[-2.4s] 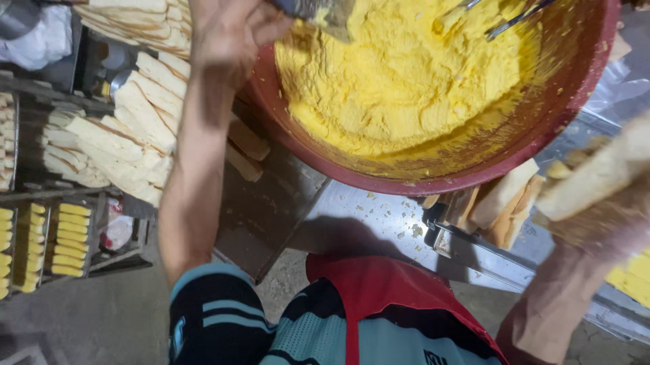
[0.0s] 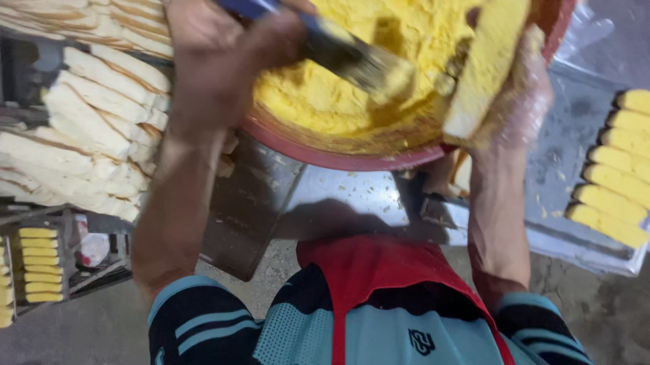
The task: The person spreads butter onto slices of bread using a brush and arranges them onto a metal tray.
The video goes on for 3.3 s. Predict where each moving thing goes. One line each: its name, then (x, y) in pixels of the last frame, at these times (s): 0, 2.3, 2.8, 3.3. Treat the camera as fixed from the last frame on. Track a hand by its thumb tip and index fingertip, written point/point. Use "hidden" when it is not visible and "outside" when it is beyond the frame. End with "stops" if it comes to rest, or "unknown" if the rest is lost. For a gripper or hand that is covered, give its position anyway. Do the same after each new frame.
blue-handled pastry brush: (310, 39) outside (458, 5) hidden
long bread slice: (487, 63) (452, 79) (467, 69) (458, 70)
left hand: (275, 7)/outside outside (470, 25)/(492, 10) unknown
right hand: (543, 36)/(494, 22) (487, 38)/(457, 22) (508, 35)/(466, 26) (497, 36)/(463, 31)

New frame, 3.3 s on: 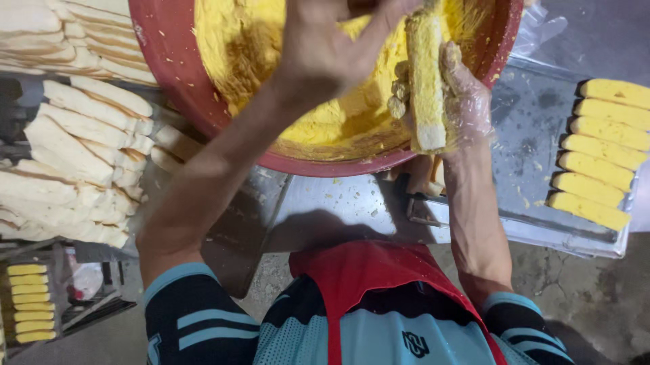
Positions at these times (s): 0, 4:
long bread slice: (427, 81) (463, 91)
right hand: (458, 49)/(427, 45) (483, 79)/(464, 49)

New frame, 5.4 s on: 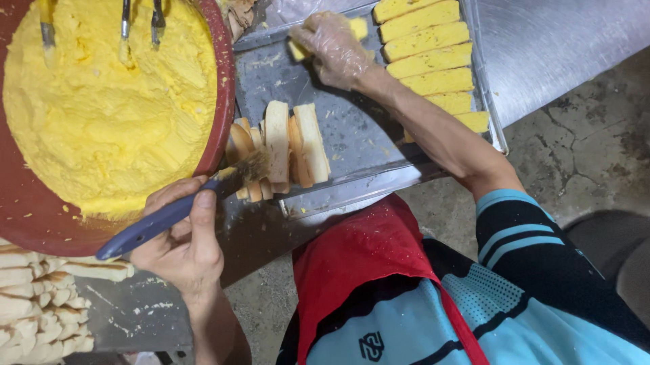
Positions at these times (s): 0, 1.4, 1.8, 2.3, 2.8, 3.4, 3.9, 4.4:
blue-handled pastry brush: (188, 206) (205, 221) (205, 225) (200, 226) (152, 270) (54, 299) (35, 210) (17, 128)
long bread slice: (327, 39) (461, 146) (462, 145) (433, 133) stops
long bread slice: hidden hidden hidden hidden (316, 123) (355, 66) (454, 54) (411, 36)
left hand: (202, 192)/(189, 183) (227, 208)/(212, 200) (225, 212)/(212, 204) (220, 208)/(206, 202) (170, 247)/(156, 243) (52, 286)/(52, 276) outside outside
right hand: (317, 56)/(288, 34) (429, 168)/(434, 137) (418, 163)/(446, 128) (464, 142)/(495, 108) (319, 139)/(302, 103) (363, 83)/(363, 56) (483, 33)/(460, 31) (428, 13)/(411, 1)

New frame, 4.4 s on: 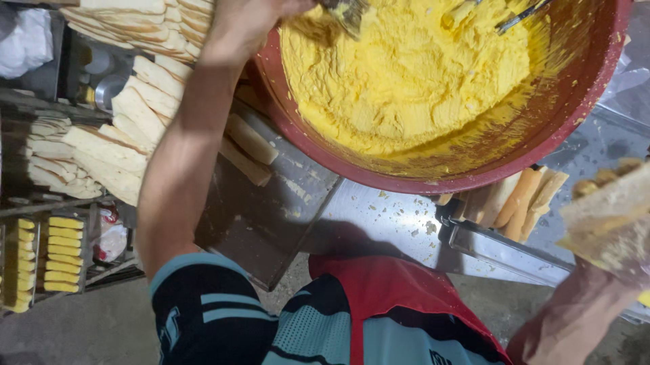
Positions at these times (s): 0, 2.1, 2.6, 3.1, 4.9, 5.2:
blue-handled pastry brush: (335, 8) hidden (437, 199) (431, 166) hidden (367, 31)
long bread slice: (609, 198) (508, 122) (494, 102) (495, 110) (542, 127) (529, 124)
right hand: (648, 199)/(635, 178) (563, 102)/(507, 84) (551, 68)/(505, 58) (547, 91)/(498, 76) (581, 120)/(559, 119) (586, 117)/(542, 89)

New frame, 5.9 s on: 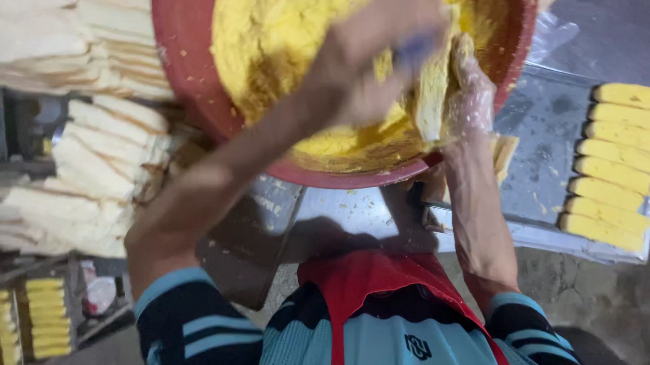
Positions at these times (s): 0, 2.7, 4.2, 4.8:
blue-handled pastry brush: (416, 49) outside (313, 137) (284, 146)
long bread slice: (435, 79) (432, 82) (496, 70) (509, 65)
left hand: (419, 38)/(435, 36) outside (333, 136)/(329, 119) (312, 147)/(299, 135)
right hand: (463, 46)/(431, 41) (458, 66)/(433, 39) (477, 75)/(482, 42) (485, 99)/(505, 60)

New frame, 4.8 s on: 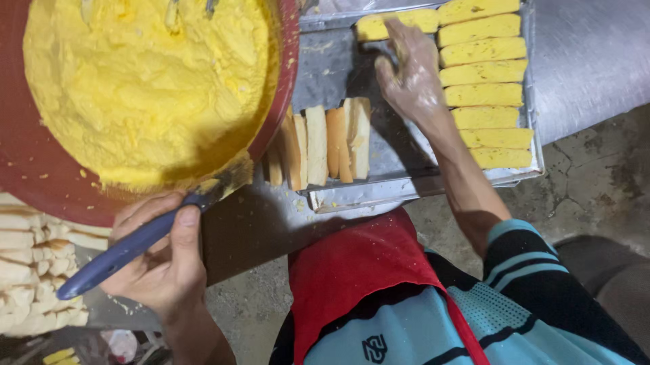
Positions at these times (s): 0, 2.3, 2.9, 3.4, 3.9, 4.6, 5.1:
blue-handled pastry brush: (160, 225) (144, 69) (191, 172) (113, 145) (17, 112) (271, 195) hidden
long bread slice: (396, 24) (420, 23) stops
long bread slice: hidden (296, 104) (297, 116) (341, 78) (313, 70) (303, 61) (319, 59)
left hand: (194, 212)/(174, 206) (151, 64)/(150, 49) (239, 162)/(230, 154) unknown
right hand: (388, 67)/(388, 22) (303, 75)/(286, 79) (304, 81)/(288, 60) (366, 39)/(332, 15) (330, 35)/(302, 28) (318, 25)/(296, 25) (332, 27)/(303, 8)

